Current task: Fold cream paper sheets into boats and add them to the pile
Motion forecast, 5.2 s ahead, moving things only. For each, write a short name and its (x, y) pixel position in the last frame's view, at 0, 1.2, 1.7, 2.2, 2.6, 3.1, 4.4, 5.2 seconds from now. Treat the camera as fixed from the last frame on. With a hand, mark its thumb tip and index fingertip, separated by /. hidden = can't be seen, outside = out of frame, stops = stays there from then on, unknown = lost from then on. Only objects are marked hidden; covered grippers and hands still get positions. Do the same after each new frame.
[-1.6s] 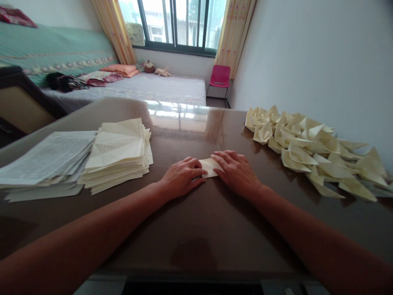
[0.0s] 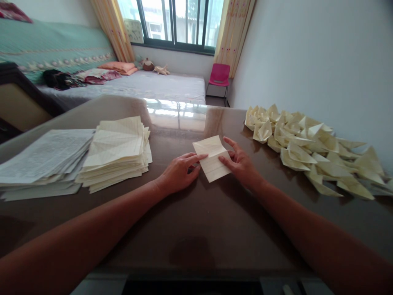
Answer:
left hand: (200, 166)/(209, 155) (202, 173)/(210, 168) (205, 173)/(209, 166) (206, 174)/(208, 172) (201, 178)/(209, 176) (200, 175)/(205, 176) (203, 178)/(211, 175) (204, 179)/(212, 176)
right hand: (220, 156)/(224, 139) (222, 178)/(208, 167) (228, 171)/(226, 173) (223, 188)/(213, 170) (219, 178)/(221, 182) (218, 168)/(224, 173) (218, 168)/(224, 171) (223, 182)/(213, 172)

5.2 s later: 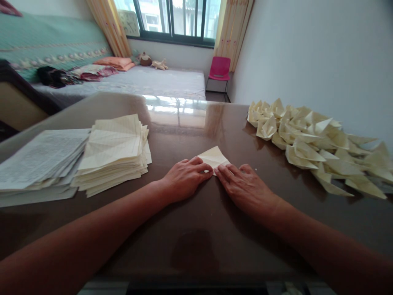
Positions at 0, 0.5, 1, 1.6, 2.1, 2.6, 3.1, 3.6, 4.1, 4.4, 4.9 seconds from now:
folded cream paper sheet: (214, 160) (215, 162) (213, 159) (215, 176) (214, 171) (212, 170) (212, 170) (212, 168) (214, 168) stops
left hand: (207, 180)/(215, 176) (207, 180)/(215, 175) (205, 174)/(211, 169) (213, 197)/(218, 192) (213, 184)/(206, 189) (210, 178)/(202, 181) (211, 179)/(204, 174) (216, 203)/(218, 178) (215, 213)/(218, 178) (214, 215)/(219, 179) (209, 193)/(215, 181)
right hand: (227, 182)/(216, 172) (235, 178)/(228, 174) (230, 169)/(227, 170) (221, 167)/(217, 169) (224, 179)/(220, 182) (221, 183)/(216, 178) (222, 184)/(217, 184) (223, 183)/(217, 185) (232, 195)/(216, 192) (230, 191)/(216, 192) (234, 188)/(220, 191)

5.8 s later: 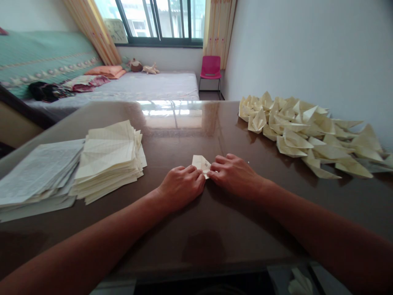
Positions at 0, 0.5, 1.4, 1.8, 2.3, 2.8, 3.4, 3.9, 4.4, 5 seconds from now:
folded cream paper sheet: (202, 166) (212, 172) (203, 167) stops
left hand: (205, 182)/(200, 181) (202, 181)/(210, 171) (199, 180)/(200, 171) (199, 181)/(201, 171) (200, 183)/(203, 166) (199, 180)/(203, 166) stops
right hand: (213, 178)/(214, 179) (214, 166)/(210, 168) (214, 172)/(205, 171) (213, 179)/(206, 170) (209, 182)/(205, 163) (208, 178)/(205, 163) (207, 179)/(204, 165) (208, 179)/(205, 167) (210, 171)/(204, 168) (211, 173)/(204, 170)

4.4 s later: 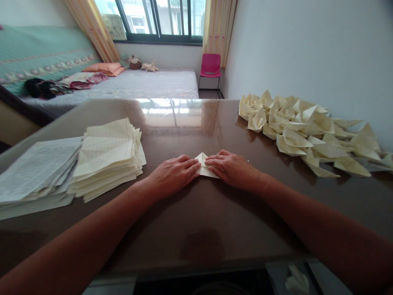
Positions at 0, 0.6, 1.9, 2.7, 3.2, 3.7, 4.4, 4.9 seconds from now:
left hand: (198, 175)/(202, 167) (199, 177)/(201, 167) (196, 175)/(198, 170) (193, 175)/(200, 170) (198, 174)/(199, 175) (193, 167)/(192, 170) (191, 165)/(190, 165) (197, 178)/(207, 169)
right hand: (210, 169)/(204, 167) (211, 172)/(204, 168) (205, 175)/(204, 167) (200, 177)/(205, 164) (207, 172)/(205, 172) (213, 166)/(214, 167) (211, 165)/(217, 164) (217, 161)/(218, 161)

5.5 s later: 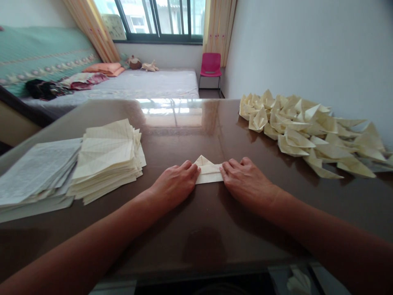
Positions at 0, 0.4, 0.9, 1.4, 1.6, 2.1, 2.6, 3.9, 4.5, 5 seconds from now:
folded cream paper sheet: (208, 171) (205, 171) (209, 172) (211, 172) (214, 172) (210, 172) (210, 172) (212, 161) (218, 164) (219, 164)
left hand: (194, 180)/(199, 173) (197, 179)/(204, 171) (204, 175)/(200, 174) (204, 174)/(201, 172) (202, 173)/(203, 174) (206, 171)/(207, 159) (204, 170)/(205, 156) (198, 158)/(196, 155) (211, 172)/(224, 162) (212, 172)/(223, 160)
right hand: (228, 178)/(225, 177) (219, 179)/(213, 173) (218, 168)/(220, 168) (218, 168)/(218, 166) (220, 166)/(217, 165) (216, 167)/(215, 162) (218, 170)/(219, 168) (220, 158)/(219, 160) (222, 161)/(219, 158) (229, 164)/(221, 160)

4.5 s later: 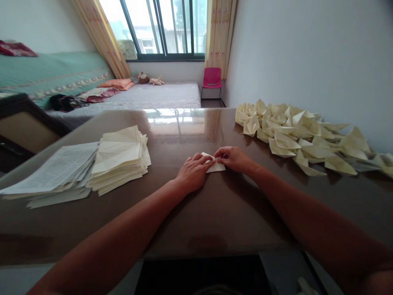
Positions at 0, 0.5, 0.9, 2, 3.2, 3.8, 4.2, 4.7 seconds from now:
folded cream paper sheet: (213, 164) (214, 164) (216, 164) (203, 165) (202, 167) (206, 165) (205, 165) (209, 164)
left hand: (207, 170)/(219, 162) (207, 170)/(218, 160) (211, 170)/(219, 161) (194, 169)/(190, 165) (192, 169)/(193, 164) (197, 170)/(199, 170) (198, 179)/(199, 179) (198, 177)/(198, 179)
right hand: (217, 161)/(215, 159) (223, 163)/(216, 160) (225, 165)/(219, 166) (219, 170)/(214, 169) (212, 167)/(216, 171) (213, 168)/(217, 171) (218, 173)/(212, 170) (224, 168)/(216, 153)

